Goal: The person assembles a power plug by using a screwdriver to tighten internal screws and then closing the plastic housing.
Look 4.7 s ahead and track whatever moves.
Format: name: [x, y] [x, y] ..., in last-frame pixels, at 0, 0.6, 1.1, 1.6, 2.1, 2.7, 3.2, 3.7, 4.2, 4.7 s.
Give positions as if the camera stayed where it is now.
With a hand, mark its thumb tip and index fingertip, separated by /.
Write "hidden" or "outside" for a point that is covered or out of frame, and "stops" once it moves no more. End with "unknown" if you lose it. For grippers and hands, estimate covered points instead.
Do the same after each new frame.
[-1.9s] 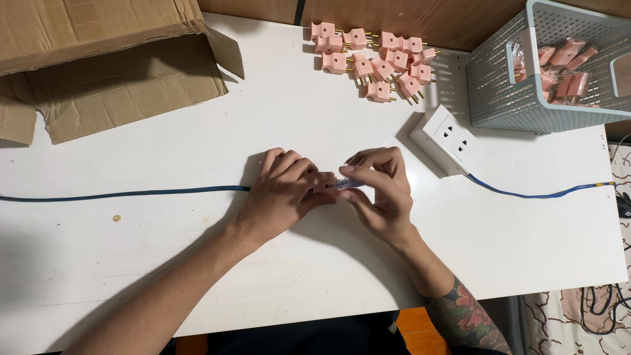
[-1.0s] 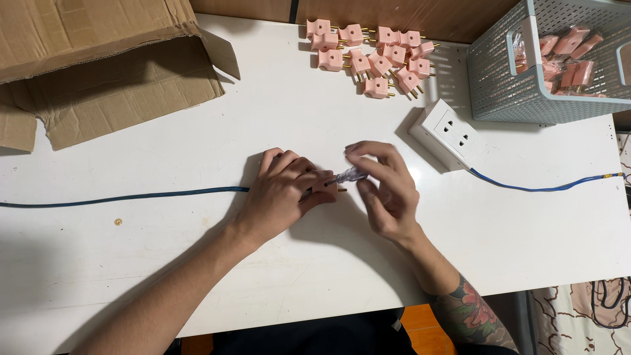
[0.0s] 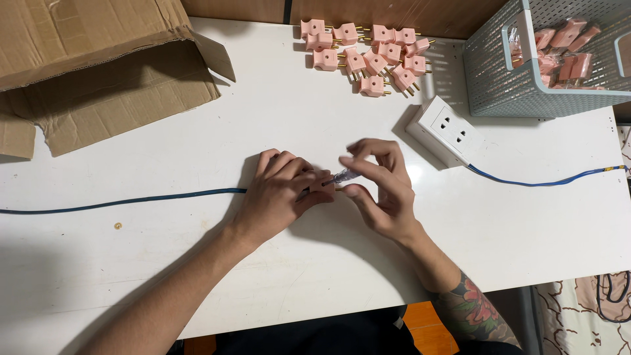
clear-handled screwdriver: [341, 177] [335, 175] [369, 138] [351, 179] [334, 159] [352, 134] [382, 135] [374, 157] [393, 140] [370, 170]
pink plug body: [322, 184] [320, 184] [323, 179] [290, 139] [297, 144] [312, 165] [317, 175] [307, 159] [317, 178] [323, 191]
pink plug cover: hidden hidden hidden hidden hidden hidden [319, 188] [330, 171] [354, 136] [351, 135]
small dark screw: hidden hidden hidden [316, 173] [305, 159] [300, 142] stops
dark blue cable: [126, 201] [129, 203] [128, 200] [106, 208] [102, 211] [107, 214] [102, 208] [109, 209] [112, 205] [113, 202]
left hand: [335, 199]/[321, 181] [324, 196]/[325, 189] [313, 179]/[325, 152] [288, 151]/[298, 135] [291, 155]/[296, 120] [313, 179]/[316, 149] [318, 187]/[322, 164] [312, 174]/[306, 137] [317, 187]/[328, 182] [330, 201]/[327, 184]
right hand: [348, 185]/[343, 158] [344, 195]/[336, 178] [380, 141]/[378, 129] [369, 174]/[361, 170] [350, 159]/[345, 150] [366, 144]/[360, 130] [389, 136]/[388, 127] [367, 160]/[364, 153] [388, 140]/[386, 132] [365, 177]/[367, 146]

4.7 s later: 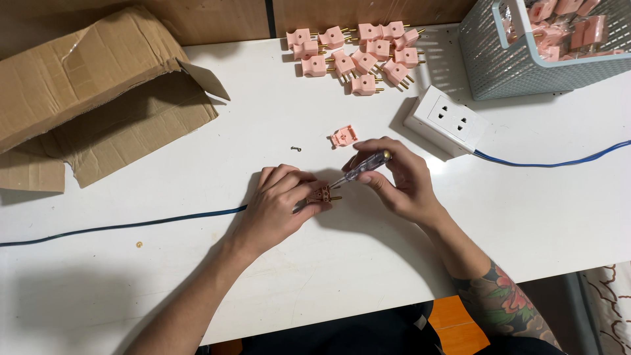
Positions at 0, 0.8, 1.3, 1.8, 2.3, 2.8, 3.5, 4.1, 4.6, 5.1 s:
clear-handled screwdriver: [359, 170] [348, 183] [331, 192] [334, 192] [339, 186] [336, 187] [352, 183] [372, 155] [351, 170] [345, 174]
left hand: [328, 204]/[324, 187] [327, 202]/[322, 190] [330, 204]/[325, 189] [329, 203]/[326, 189] [328, 202]/[326, 187] [328, 201]/[323, 189] [327, 200]/[323, 186] [291, 165]/[283, 148] [329, 205]/[319, 186] [328, 203]/[318, 189]
right hand: [355, 177]/[353, 147] [347, 189]/[342, 164] [332, 201]/[324, 182] [335, 198]/[325, 180] [347, 188]/[337, 165] [348, 192]/[335, 173] [370, 183]/[368, 161] [383, 148]/[396, 114] [359, 168]/[365, 150] [352, 175]/[356, 158]

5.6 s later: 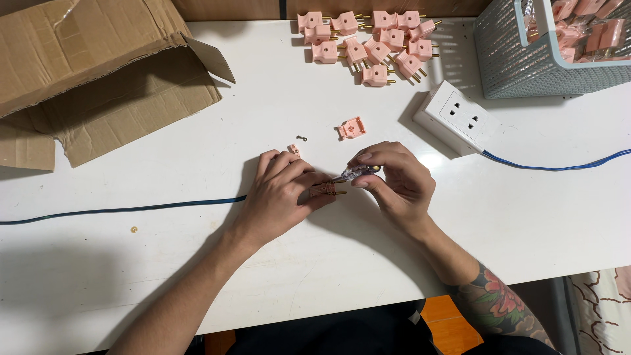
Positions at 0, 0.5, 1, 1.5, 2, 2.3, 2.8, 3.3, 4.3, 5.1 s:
right hand: [355, 178]/[363, 160] [357, 170]/[370, 152] [352, 180]/[366, 161] [358, 180]/[349, 163] [365, 178]/[353, 161] [358, 182]/[354, 158] [354, 189]/[352, 158] [361, 181]/[354, 151] [365, 174]/[356, 147] [358, 178]/[350, 159]

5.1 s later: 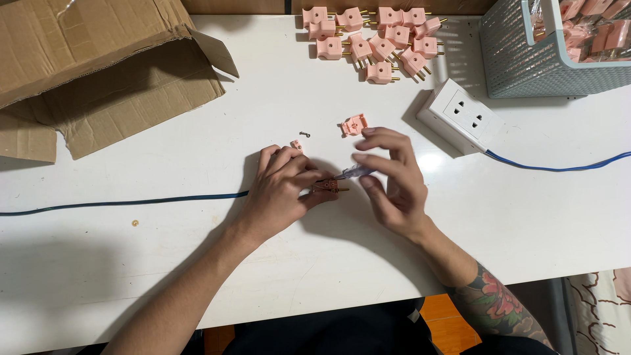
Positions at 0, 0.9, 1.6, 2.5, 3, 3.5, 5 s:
right hand: [362, 174]/[354, 155] [358, 172]/[364, 145] [350, 185]/[362, 163] [348, 187]/[347, 165] [354, 190]/[348, 166] [355, 191]/[350, 166] [367, 184]/[353, 164]

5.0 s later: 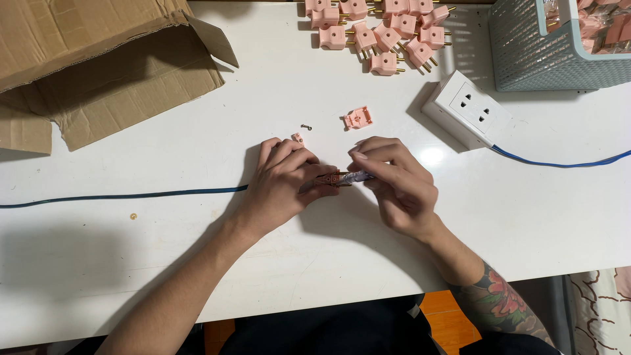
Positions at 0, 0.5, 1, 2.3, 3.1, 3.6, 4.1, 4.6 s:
clear-handled screwdriver: [354, 177] [358, 174] [357, 173] [380, 99] [386, 90] stops
dark blue cable: [126, 195] [124, 195] [124, 196] [131, 196] [137, 195] stops
left hand: [338, 190]/[331, 172] [339, 189]/[332, 172] [338, 190]/[332, 171] [332, 191]/[340, 149] [323, 169]/[336, 151] [322, 166]/[335, 150] [322, 168]/[337, 151] [324, 171]/[341, 152]
right hand: [370, 179]/[356, 158] [373, 174]/[358, 150] [372, 175]/[354, 153] [384, 116]/[385, 96] [342, 176]/[345, 171] [341, 174]/[345, 152] [337, 176]/[338, 164] [335, 178]/[336, 166]

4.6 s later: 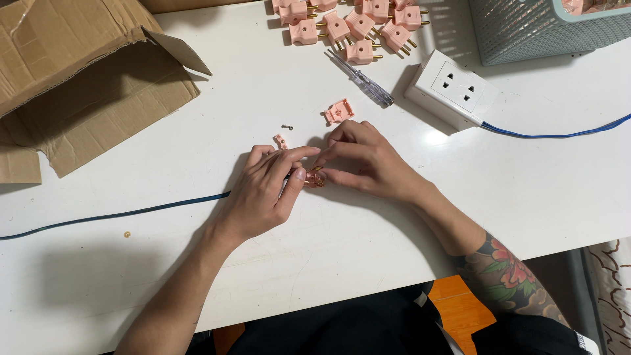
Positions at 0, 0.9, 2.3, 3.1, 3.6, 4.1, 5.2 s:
left hand: [304, 170]/[320, 149] [304, 170]/[321, 153] [304, 170]/[322, 153] [302, 166]/[317, 146] [310, 173]/[324, 154] [310, 174]/[325, 156] [288, 158]/[296, 131]
right hand: [319, 176]/[319, 163] [318, 180]/[321, 165] [321, 172]/[324, 163] [319, 185]/[319, 175] [323, 182]/[325, 170] [322, 186]/[327, 174] [322, 169]/[327, 160]

